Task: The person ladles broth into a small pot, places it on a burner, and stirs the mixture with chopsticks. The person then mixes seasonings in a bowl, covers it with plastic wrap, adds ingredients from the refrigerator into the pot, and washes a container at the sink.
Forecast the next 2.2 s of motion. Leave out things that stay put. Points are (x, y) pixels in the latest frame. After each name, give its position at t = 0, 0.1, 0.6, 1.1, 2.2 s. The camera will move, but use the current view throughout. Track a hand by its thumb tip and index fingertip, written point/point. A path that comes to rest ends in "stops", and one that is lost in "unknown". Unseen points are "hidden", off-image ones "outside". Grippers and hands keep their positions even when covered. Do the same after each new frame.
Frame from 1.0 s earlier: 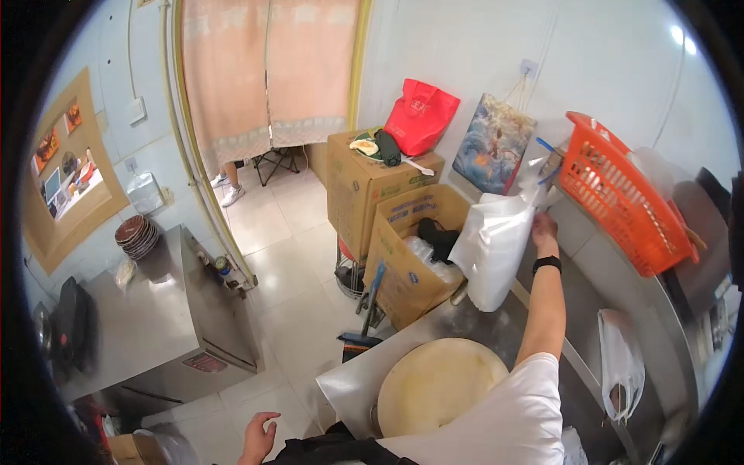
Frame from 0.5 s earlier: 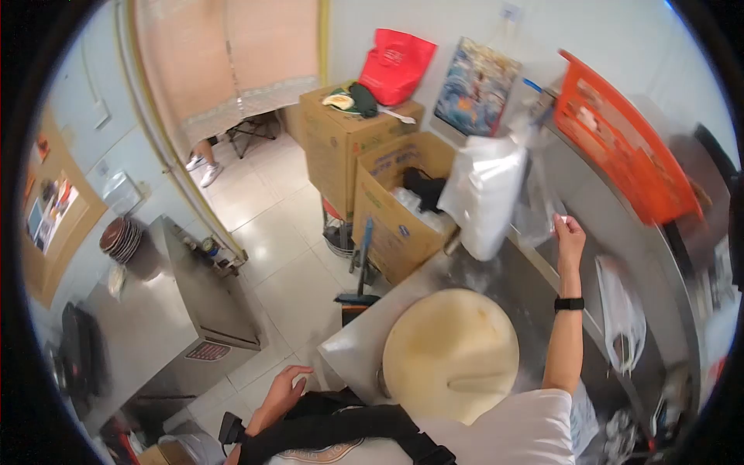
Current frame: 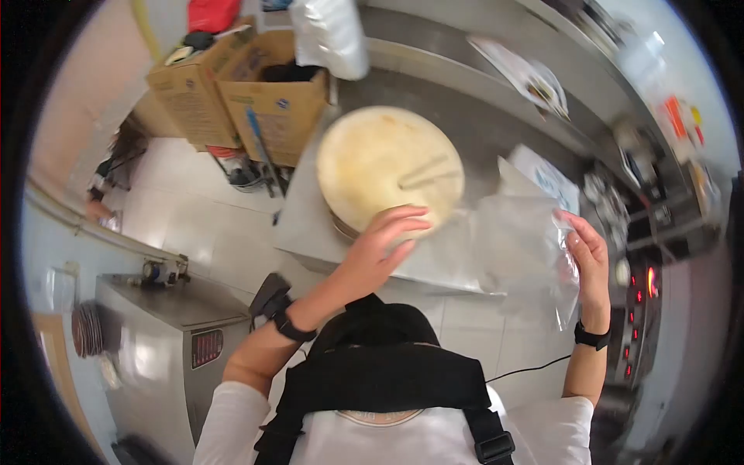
clear plastic bag: (521, 250) (535, 309) (552, 383) (581, 375) (629, 243)
left hand: (409, 246)/(422, 228) (479, 283)/(488, 260) (542, 369)/(538, 368) (585, 368)/(586, 365) (619, 244)/(623, 230)
right hand: (570, 233)/(558, 213) (585, 290)/(575, 268) (593, 361)/(593, 355) (583, 381)/(582, 383) (640, 260)/(641, 249)

